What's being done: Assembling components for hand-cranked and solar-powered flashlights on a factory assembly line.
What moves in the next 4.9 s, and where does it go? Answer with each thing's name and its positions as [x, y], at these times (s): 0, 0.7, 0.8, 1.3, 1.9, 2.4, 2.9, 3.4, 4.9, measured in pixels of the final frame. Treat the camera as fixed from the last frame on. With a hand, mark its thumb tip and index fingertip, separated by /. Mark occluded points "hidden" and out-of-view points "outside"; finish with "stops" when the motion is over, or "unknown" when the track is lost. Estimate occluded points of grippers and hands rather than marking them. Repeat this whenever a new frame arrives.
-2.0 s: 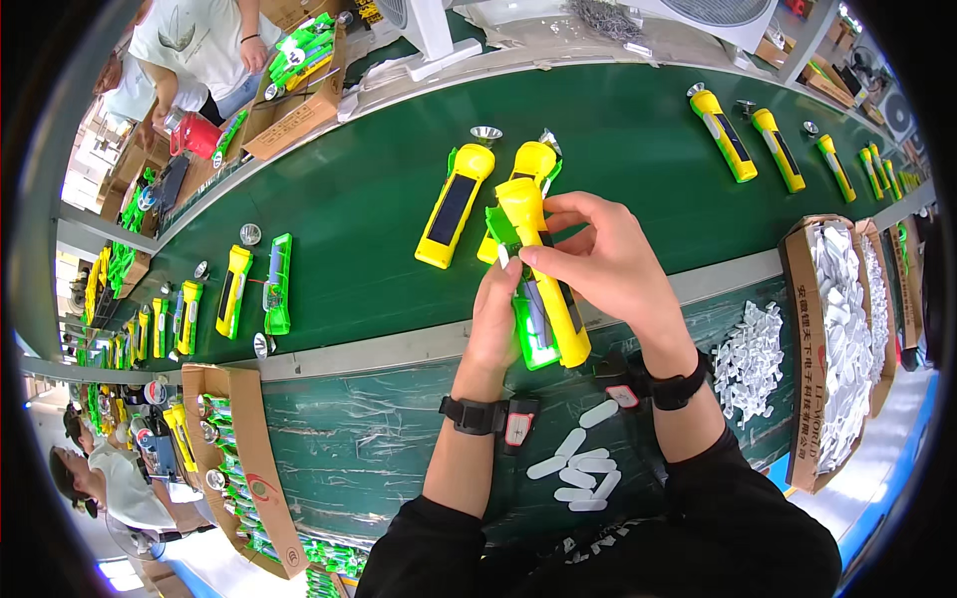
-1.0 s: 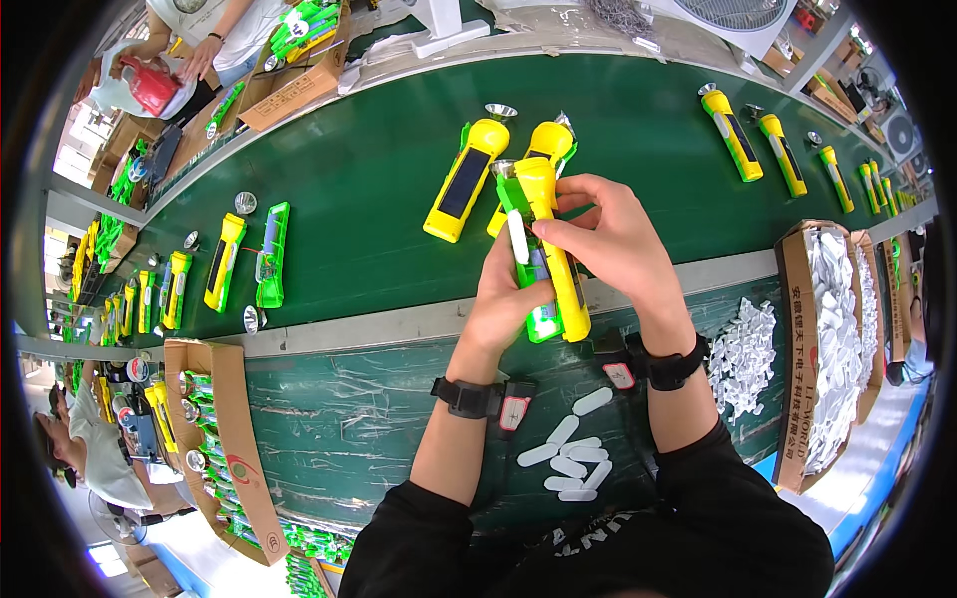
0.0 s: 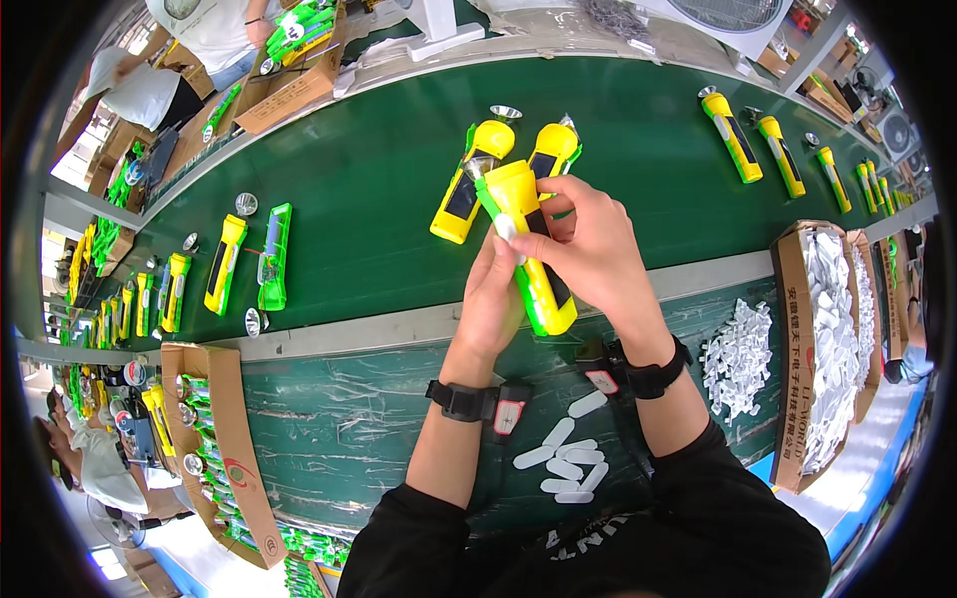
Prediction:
yellow and green solar flashlight: [528, 248] [544, 275] [541, 274] [544, 287] [521, 258] [510, 272] [507, 268] [542, 266] [508, 256]
left hand: [506, 235]/[528, 205] [561, 327]/[567, 253] [559, 327]/[566, 257] [568, 303]/[571, 268] [476, 218]/[539, 225] [463, 223]/[517, 247] [461, 222]/[515, 240] [526, 250]/[529, 225] [484, 234]/[516, 229]
right hand: [522, 233]/[538, 192] [555, 229]/[541, 212] [548, 236]/[534, 216] [548, 217]/[551, 205] [736, 345]/[722, 335] [693, 355]/[700, 347] [686, 365]/[688, 359] [628, 317]/[646, 305] [694, 187]/[637, 172]

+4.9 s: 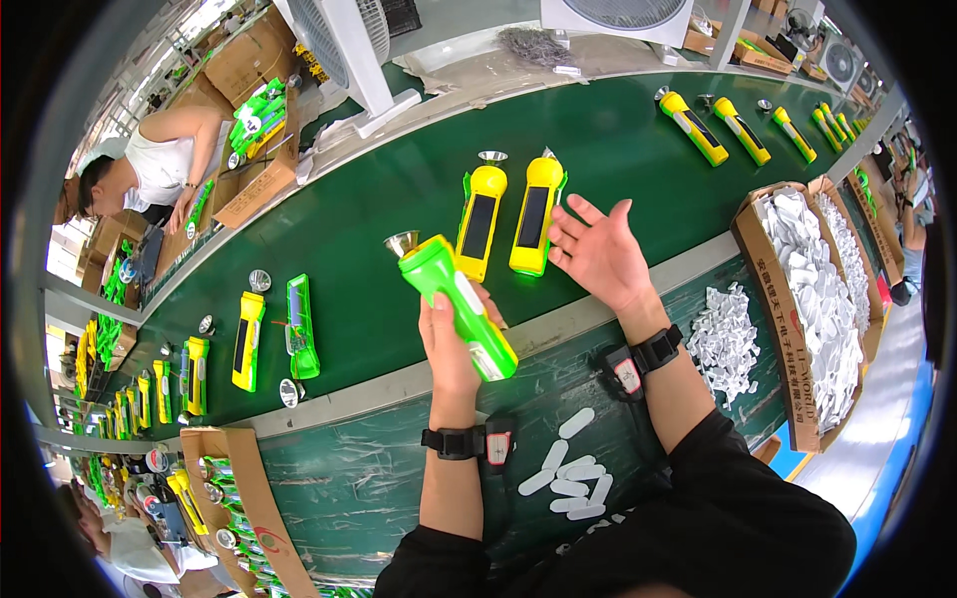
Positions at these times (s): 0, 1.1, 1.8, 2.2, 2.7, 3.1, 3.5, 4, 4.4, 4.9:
yellow and green solar flashlight: [459, 308] [467, 297] [445, 282] [384, 220] [421, 218] stops
yellow and green solar flashlight: [535, 215] [535, 215] [535, 215] [535, 215] [535, 215] [537, 216] [455, 261] [466, 279] stops
left hand: [439, 292]/[470, 280] [429, 296]/[444, 270] [405, 259]/[421, 254] [388, 221]/[356, 200] [544, 218]/[516, 194] [558, 242]/[531, 215] [435, 269]/[466, 258] [471, 275]/[461, 250] [435, 278]/[468, 247] [432, 277]/[466, 251]
right hand: [628, 197]/[570, 199] [623, 206]/[586, 205] [593, 208]/[570, 217] [594, 206]/[569, 215] [610, 210]/[590, 218] [614, 217]/[598, 224] [601, 213]/[589, 222] [493, 306]/[493, 263] [507, 315]/[499, 259] [510, 299]/[499, 271]

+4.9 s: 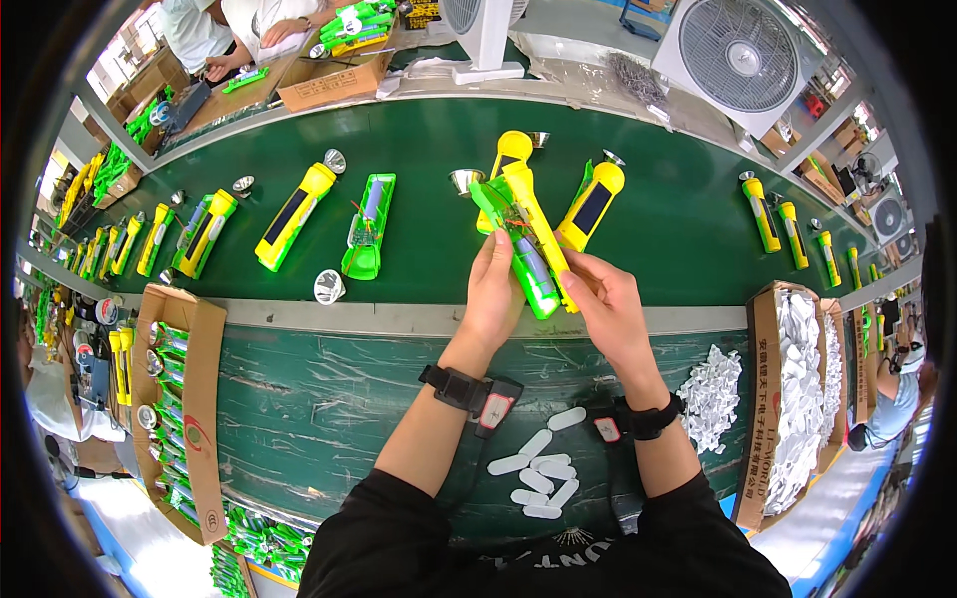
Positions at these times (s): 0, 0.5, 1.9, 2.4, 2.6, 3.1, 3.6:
yellow and green solar flashlight: [526, 242] [504, 241] [512, 246] [514, 240] [515, 243] [509, 245] [511, 254]
white oval plastic switch cover: [567, 419] [567, 419] [561, 264] [504, 229] [507, 232] [487, 227] [486, 229]
left hand: [495, 229]/[531, 221] [530, 247]/[527, 228] [505, 229]/[521, 219] [528, 250]/[509, 206] [535, 259]/[513, 208] [508, 246]/[518, 217] [494, 232]/[524, 229]
right hand: [561, 278]/[557, 251] [562, 310]/[570, 281] [567, 268]/[570, 257] [511, 229]/[517, 222] [514, 232]/[523, 226] [537, 265]/[553, 222] [525, 306]/[538, 264]

